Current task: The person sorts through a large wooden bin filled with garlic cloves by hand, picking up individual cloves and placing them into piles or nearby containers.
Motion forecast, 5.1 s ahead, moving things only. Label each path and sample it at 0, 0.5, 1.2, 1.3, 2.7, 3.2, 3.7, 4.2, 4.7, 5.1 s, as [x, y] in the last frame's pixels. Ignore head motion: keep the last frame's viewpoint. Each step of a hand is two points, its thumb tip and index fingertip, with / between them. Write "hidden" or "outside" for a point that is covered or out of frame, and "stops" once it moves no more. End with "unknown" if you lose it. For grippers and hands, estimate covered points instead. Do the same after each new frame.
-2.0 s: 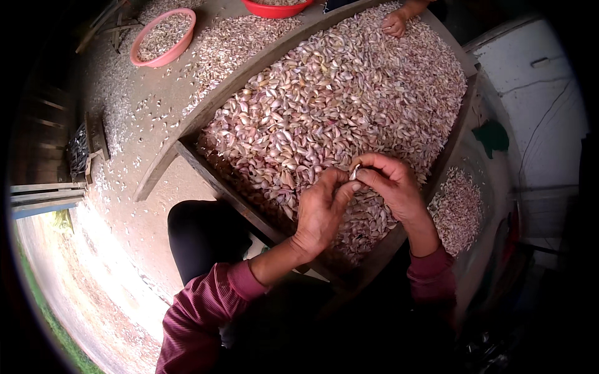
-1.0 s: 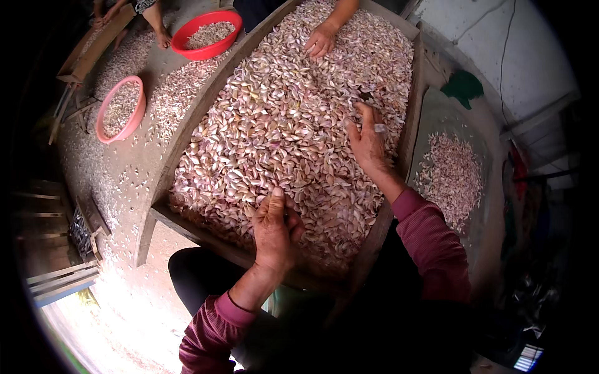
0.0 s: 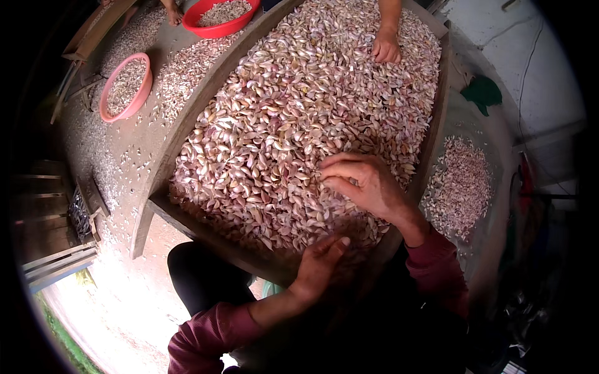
pale garlic clove: hidden hidden hidden hidden hidden [284, 100] [303, 122] [309, 136] [306, 160] hidden
left hand: [348, 240]/[354, 246] [357, 244]/[352, 257] [368, 253]/[365, 268] [368, 253]/[366, 267] [366, 264]/[362, 269] [368, 261]/[365, 264] [350, 227]/[356, 233] [348, 217]/[353, 224] [354, 220]/[360, 224] [366, 280]/[370, 277]
right hand: [333, 184]/[326, 177] [372, 109]/[367, 99] [344, 134]/[373, 118] [328, 131]/[361, 111] [285, 224]/[272, 207] [291, 103]/[281, 94] [308, 119]/[303, 128] [316, 141]/[309, 137] [309, 170]/[301, 156] [254, 248]/[240, 227]

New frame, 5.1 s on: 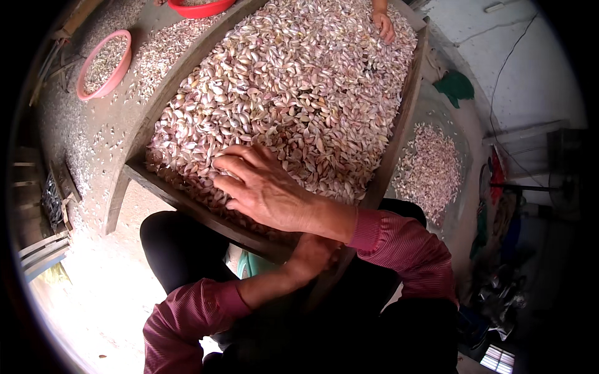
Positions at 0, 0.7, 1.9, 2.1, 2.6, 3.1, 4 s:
left hand: [346, 246]/[349, 244] [344, 236]/[342, 233] [343, 228]/[342, 228] [329, 206]/[332, 210] [328, 210]/[331, 214] [332, 219]/[334, 215] [331, 216]/[331, 220]
right hand: [232, 211]/[218, 188] [269, 194]/[256, 179] [299, 144]/[297, 139] [321, 142]/[318, 133] [345, 96]/[346, 95] [266, 123]/[269, 92] [347, 81]/[343, 76]

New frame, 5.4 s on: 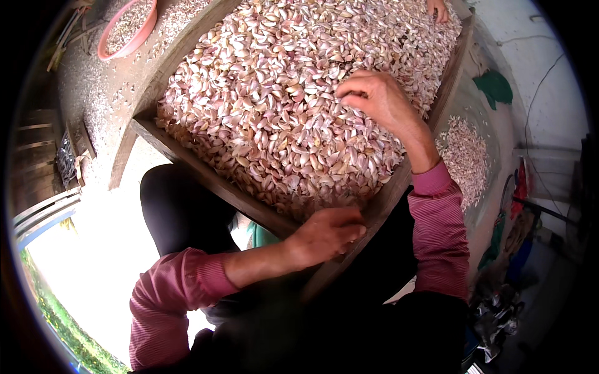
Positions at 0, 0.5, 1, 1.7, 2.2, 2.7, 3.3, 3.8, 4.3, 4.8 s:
left hand: [359, 234]/[360, 235] [126, 345]/[128, 349] [252, 295]/[254, 286] [336, 278]/[337, 266] [335, 287]/[334, 273] [335, 299]/[335, 285] [350, 303]/[351, 286] [349, 300]/[351, 285] [355, 284]/[359, 268] [359, 271]/[365, 254]
right hand: [347, 102]/[342, 95] [354, 99]/[354, 97] [326, 139]/[317, 129] [341, 109]/[336, 106] [360, 119]/[351, 100] [353, 175]/[342, 167] [428, 63]/[428, 48] [401, 76]/[412, 63] [385, 76]/[382, 69] [388, 72]/[390, 67]

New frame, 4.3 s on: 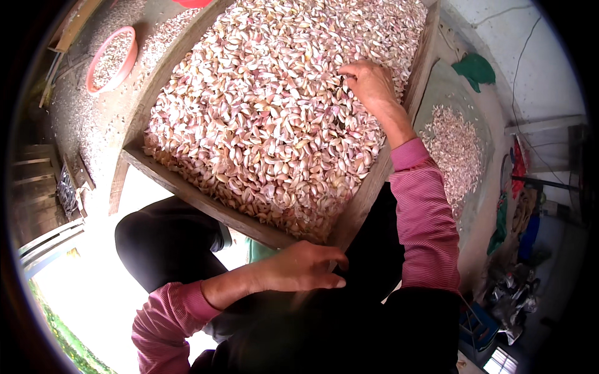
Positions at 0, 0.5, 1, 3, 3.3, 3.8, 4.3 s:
left hand: [341, 283]/[345, 268] [345, 271]/[349, 253] [345, 281]/[345, 269] [354, 244]/[354, 231] [357, 237]/[356, 225] [356, 233]/[354, 224] [359, 239]/[355, 229]
right hand: [349, 77]/[346, 71] [350, 73]/[353, 67] [247, 152]/[243, 118] [369, 74]/[365, 66] [344, 73]/[343, 64] [323, 64]/[319, 59] [297, 105]/[295, 81]

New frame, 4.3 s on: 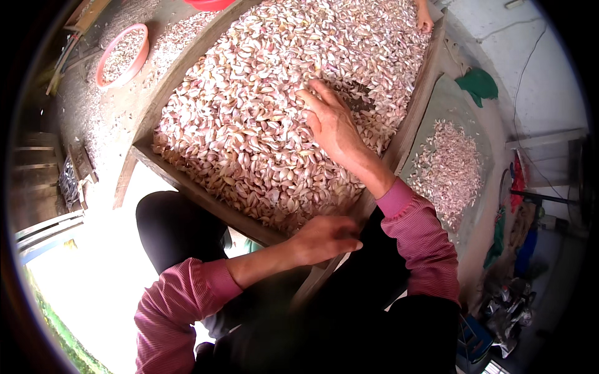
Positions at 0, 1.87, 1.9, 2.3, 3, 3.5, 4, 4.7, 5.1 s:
pale garlic clove: hidden [300, 91] [301, 93] [312, 167] [315, 207] [309, 206] [342, 126] hidden hidden
left hand: [357, 246]/[354, 236] [315, 173]/[313, 167] [310, 164]/[307, 157] [309, 176]/[305, 170] [312, 214]/[316, 200] [312, 210]/[312, 201] [269, 162]/[274, 157] [332, 223]/[337, 220] [330, 231]/[334, 225]
right hand: [304, 115]/[304, 92] [304, 93]/[297, 85] [305, 97]/[298, 89] [319, 170]/[310, 160] [323, 207]/[314, 196] [315, 203]/[304, 199] [346, 130]/[344, 130] [387, 70]/[397, 60] [284, 104]/[291, 79]

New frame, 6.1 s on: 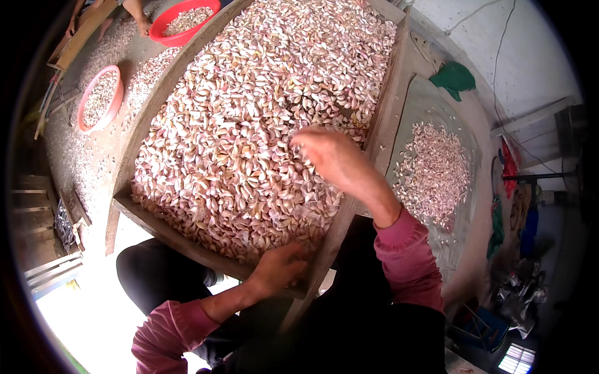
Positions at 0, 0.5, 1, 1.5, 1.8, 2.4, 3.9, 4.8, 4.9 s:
pale garlic clove: hidden hidden hidden hidden hidden [287, 101] [257, 190] hidden hidden
left hand: [304, 264]/[304, 263] [301, 264]/[303, 260] [305, 248]/[307, 229] [228, 174]/[216, 150] [286, 237]/[288, 229] [308, 270]/[310, 257] [265, 194]/[267, 193] [312, 318]/[317, 315] [311, 316]/[314, 314]
right hand: [310, 145]/[300, 135] [368, 106]/[364, 103] [327, 158]/[328, 142] [296, 139]/[282, 132] [302, 114]/[298, 104] [287, 116]/[299, 121] [263, 182]/[260, 182] [272, 140]/[268, 137] [255, 174]/[250, 169]

